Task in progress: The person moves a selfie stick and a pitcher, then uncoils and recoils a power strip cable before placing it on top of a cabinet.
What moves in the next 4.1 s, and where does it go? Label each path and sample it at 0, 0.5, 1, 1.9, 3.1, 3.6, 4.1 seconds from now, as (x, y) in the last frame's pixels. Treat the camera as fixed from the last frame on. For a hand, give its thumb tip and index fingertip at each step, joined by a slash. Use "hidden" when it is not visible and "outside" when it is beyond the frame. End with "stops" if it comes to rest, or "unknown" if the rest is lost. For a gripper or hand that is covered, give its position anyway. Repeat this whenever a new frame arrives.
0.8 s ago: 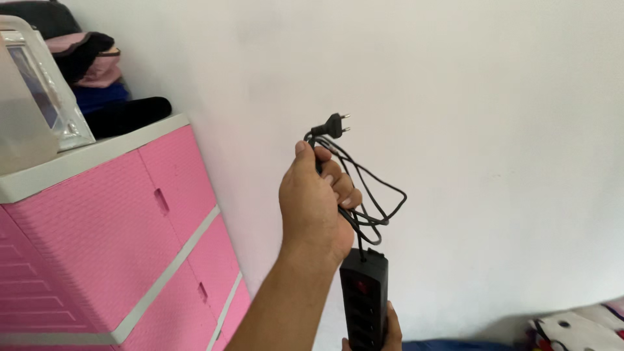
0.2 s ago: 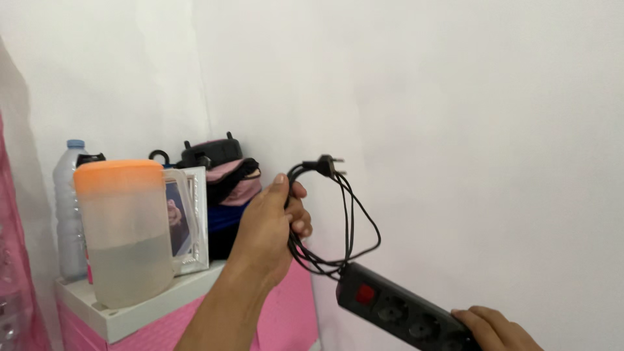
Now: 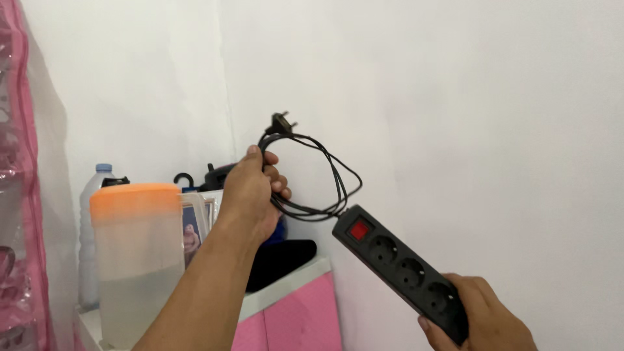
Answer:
black power strip with cable: (402, 268) (304, 163) (278, 146) (252, 141) (247, 140) (258, 134) (258, 134)
left hand: (251, 150)/(272, 163) (212, 114)/(225, 117) (220, 134)/(225, 130) (212, 139)/(219, 147) (227, 104)/(226, 110) (216, 140)/(204, 119) (62, 199)/(39, 152)
right hand: (431, 321)/(446, 286) (311, 187)/(327, 188) (284, 157)/(296, 163) (254, 132)/(264, 124) (267, 162)/(256, 140) (266, 161)/(257, 131) (184, 191)/(177, 151)

